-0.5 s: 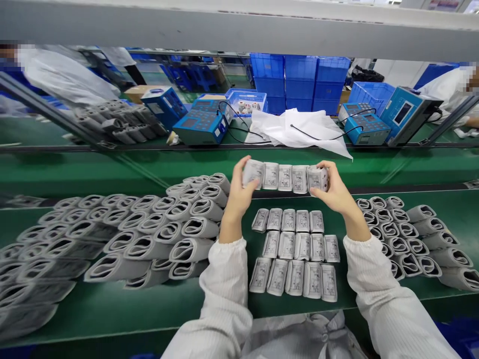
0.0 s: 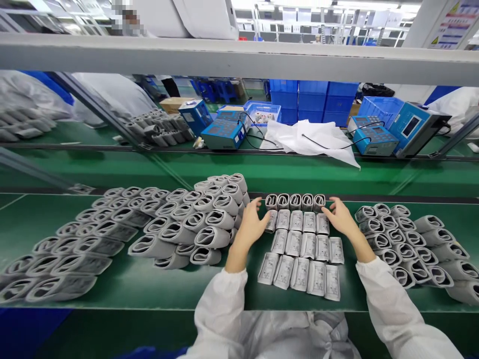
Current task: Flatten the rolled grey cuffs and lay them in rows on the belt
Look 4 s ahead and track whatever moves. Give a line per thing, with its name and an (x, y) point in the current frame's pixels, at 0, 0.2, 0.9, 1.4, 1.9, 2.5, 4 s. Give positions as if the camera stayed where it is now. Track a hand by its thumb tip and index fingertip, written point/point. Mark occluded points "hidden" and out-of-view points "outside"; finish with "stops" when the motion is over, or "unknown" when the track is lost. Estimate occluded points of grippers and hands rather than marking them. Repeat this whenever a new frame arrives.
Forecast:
row of five grey cuffs: (296, 221) (296, 220) (314, 173) (312, 174) (311, 174) (310, 174) (308, 175)
left hand: (271, 213)/(265, 200) (274, 221)/(269, 213) (281, 185)/(256, 156) (274, 182)/(265, 159) (257, 186)/(264, 159) (256, 187)/(263, 158) (285, 197)/(261, 155)
right hand: (321, 209)/(327, 199) (317, 224)/(321, 216) (348, 175)/(354, 158) (351, 174)/(352, 159) (350, 171)/(351, 160) (349, 171)/(350, 160) (351, 175)/(352, 161)

